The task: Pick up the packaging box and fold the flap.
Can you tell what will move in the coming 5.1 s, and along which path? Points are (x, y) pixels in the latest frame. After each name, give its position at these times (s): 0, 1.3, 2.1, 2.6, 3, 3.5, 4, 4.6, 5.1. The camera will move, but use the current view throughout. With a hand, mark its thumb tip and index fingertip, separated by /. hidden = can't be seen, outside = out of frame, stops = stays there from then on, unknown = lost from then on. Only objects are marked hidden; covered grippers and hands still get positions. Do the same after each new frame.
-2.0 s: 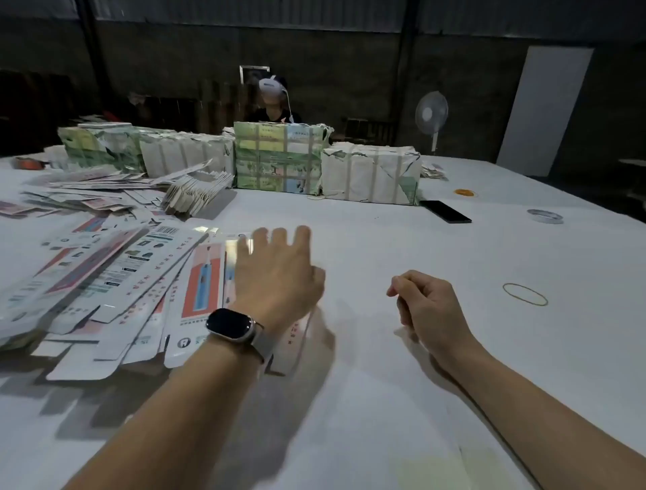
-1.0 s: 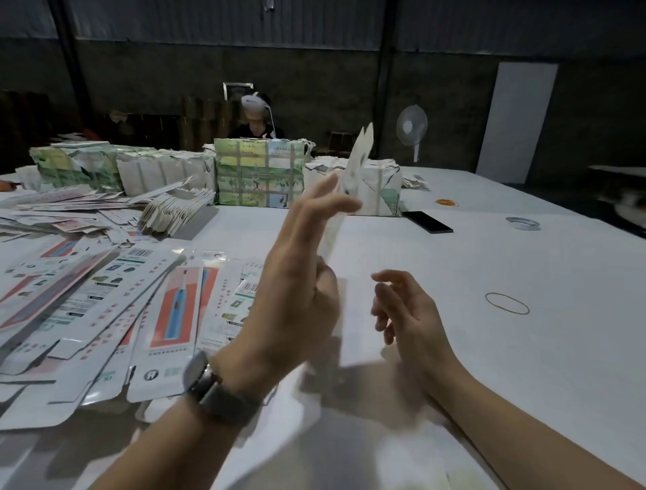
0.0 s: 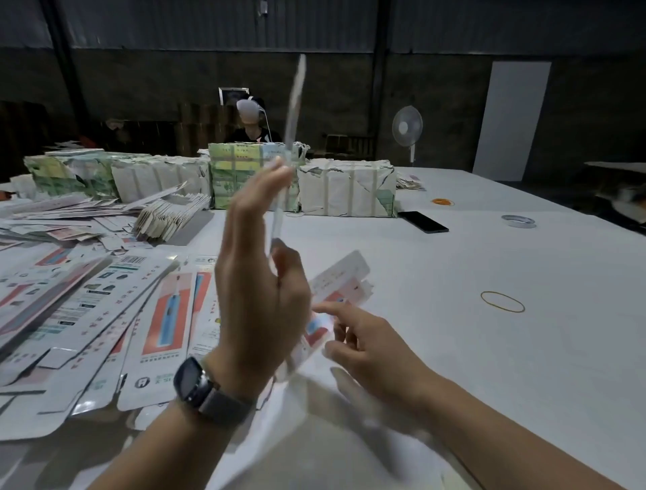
white toothbrush packaging box: (286, 167) (328, 315) (358, 354) (359, 375) (367, 388) (368, 398) (378, 401) (380, 405) (366, 392)
white toothbrush packaging box: (323, 308) (279, 335) stops
left hand: (274, 240)/(283, 164) (319, 264)/(359, 264) (351, 283)/(360, 279) (341, 284)/(350, 274) (347, 289)/(351, 279) (351, 288)/(356, 276) (371, 289)/(371, 274) (379, 295)/(373, 264) (358, 281)/(356, 269)
right hand: (329, 340)/(308, 306) (336, 301)/(330, 265) (366, 284)/(366, 241) (359, 294)/(357, 277) (368, 301)/(374, 268) (366, 289)/(362, 279) (370, 278)/(367, 278) (380, 269)/(373, 274) (387, 273)/(379, 262)

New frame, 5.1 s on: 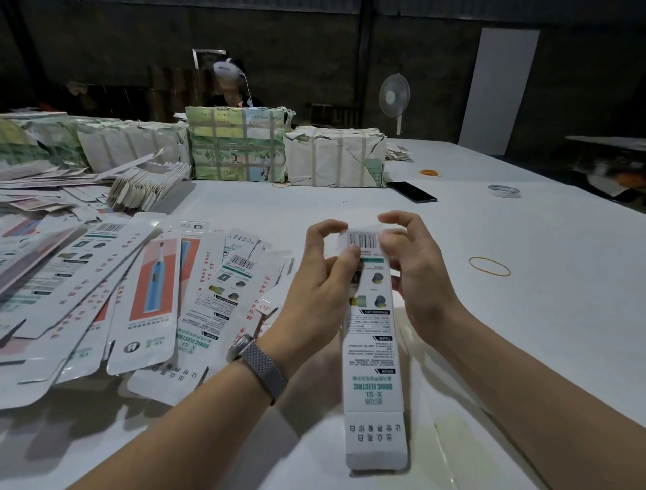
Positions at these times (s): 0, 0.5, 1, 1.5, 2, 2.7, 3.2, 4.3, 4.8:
white toothbrush packaging box: (371, 343) (366, 342) (367, 344) (367, 267) (641, 277) outside hidden hidden hidden
white toothbrush packaging box: (275, 298) (275, 298) (275, 298) (275, 298) (275, 298) (343, 292) (346, 250) (362, 276) (347, 274)
left hand: (353, 244)/(351, 232) (350, 245)/(349, 229) (340, 241)/(343, 234) (334, 223)/(317, 219) (348, 257)/(350, 241) (349, 301)/(336, 268) (356, 272)/(342, 235) (375, 260)/(342, 237) (336, 233)/(340, 238)
right hand: (382, 236)/(374, 224) (372, 241)/(373, 235) (363, 237)/(363, 235) (346, 291)/(354, 219) (607, 283)/(621, 275) (399, 259)/(393, 242) (378, 247)/(384, 229) (381, 244)/(350, 226) (363, 243)/(371, 204)

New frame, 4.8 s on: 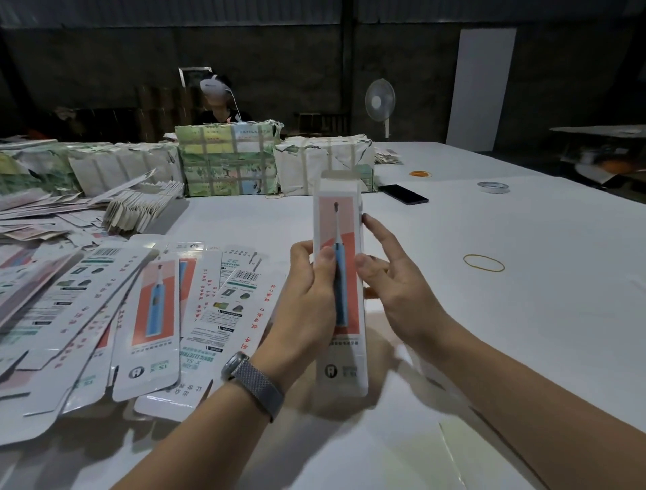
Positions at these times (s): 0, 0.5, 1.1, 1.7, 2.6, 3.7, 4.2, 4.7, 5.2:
white toothbrush packaging box: (340, 285) (343, 299) (363, 320) (371, 339) (369, 355) (376, 362) (363, 347) (364, 345) (353, 301)
left hand: (329, 243)/(334, 247) (310, 224)/(322, 232) (351, 237)/(347, 203) (362, 239)/(363, 215) (373, 248)/(364, 231) (380, 261)/(378, 221) (362, 245)/(356, 226) (362, 244)/(354, 226) (328, 228)/(301, 216)
right hand: (356, 251)/(361, 212) (351, 262)/(354, 221) (376, 236)/(368, 200) (383, 229)/(393, 196) (373, 229)/(373, 239) (390, 226)/(379, 237) (378, 241)/(379, 221) (377, 236)/(379, 231) (339, 283)/(346, 225)

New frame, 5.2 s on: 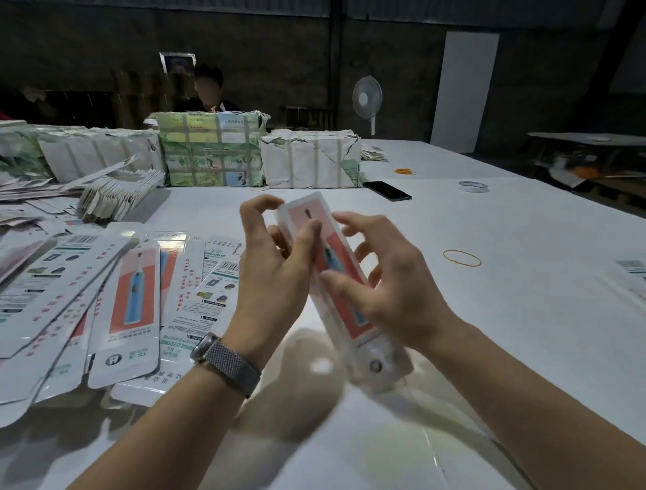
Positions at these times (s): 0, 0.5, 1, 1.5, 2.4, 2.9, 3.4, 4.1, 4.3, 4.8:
white toothbrush packaging box: (338, 288) (475, 242) outside outside hidden hidden hidden hidden hidden hidden
white toothbrush packaging box: (171, 273) (171, 273) (171, 273) (171, 273) (171, 273) (237, 219) (315, 272) (332, 289) (329, 287) (330, 296)
left hand: (314, 217)/(288, 205) (321, 239)/(318, 230) (334, 263)/(340, 251) (306, 289)/(314, 277) (246, 254)/(267, 190) (220, 176)/(216, 100) (298, 229)/(306, 212) (319, 220)/(351, 248) (332, 237)/(324, 244) (326, 242)/(316, 246)
right hand: (324, 272)/(332, 216) (466, 250)/(470, 219) (600, 281)/(592, 257) (318, 282)/(311, 273) (325, 288)/(313, 282) (315, 265)/(303, 271) (334, 243)/(315, 237) (326, 244)/(324, 221) (347, 238)/(310, 241) (346, 243)/(332, 210)

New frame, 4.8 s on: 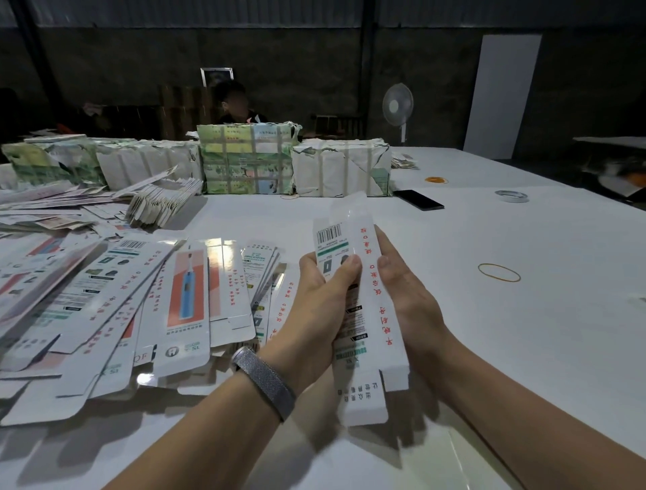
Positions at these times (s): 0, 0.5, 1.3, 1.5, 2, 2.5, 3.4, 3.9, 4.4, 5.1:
white toothbrush packaging box: (359, 308) (358, 306) (356, 305) (364, 312) (362, 308) (368, 331) (381, 348) (380, 352) (385, 363) (388, 367)
left hand: (356, 253)/(346, 257) (323, 244)/(367, 249) (333, 237)/(369, 247) (355, 245)/(367, 257) (357, 236)/(346, 224) (342, 237)/(348, 226) (361, 246)/(364, 246) (359, 246)/(347, 221) (373, 246)/(371, 247) (390, 260)/(378, 236)
right hand: (376, 256)/(363, 222) (372, 256)/(356, 224) (371, 257)/(358, 230) (369, 251)/(364, 214) (371, 252)/(378, 205) (361, 265)/(367, 219) (381, 260)/(376, 239) (377, 251)/(391, 225) (378, 238)/(378, 246) (376, 245)/(374, 245)

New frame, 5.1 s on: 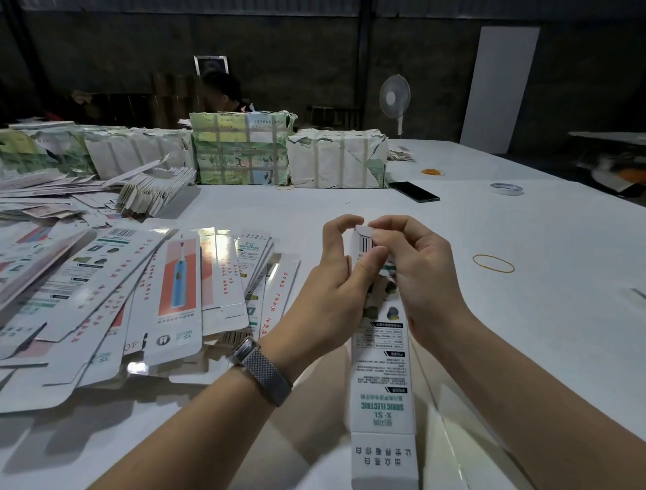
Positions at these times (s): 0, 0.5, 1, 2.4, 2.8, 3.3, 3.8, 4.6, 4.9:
white toothbrush packaging box: (382, 354) (376, 359) (364, 343) (370, 315) (484, 303) outside stops
white toothbrush packaging box: (222, 281) (222, 281) (222, 281) (222, 281) (222, 281) (222, 281) (222, 281) (252, 235) (369, 218)
left hand: (385, 247)/(373, 224) (383, 251)/(374, 228) (365, 235)/(355, 226) (340, 221)/(331, 213) (346, 234)/(351, 230) (369, 274)/(381, 280) (337, 284)/(350, 272) (286, 272)/(329, 221) (368, 279)/(379, 203)
right hand: (371, 233)/(370, 232) (377, 232)/(374, 235) (378, 232)/(379, 218) (347, 251)/(353, 213) (436, 273)/(448, 227) (623, 302)/(622, 281) (359, 271)/(347, 266) (340, 282)/(333, 273) (369, 243)/(370, 217)

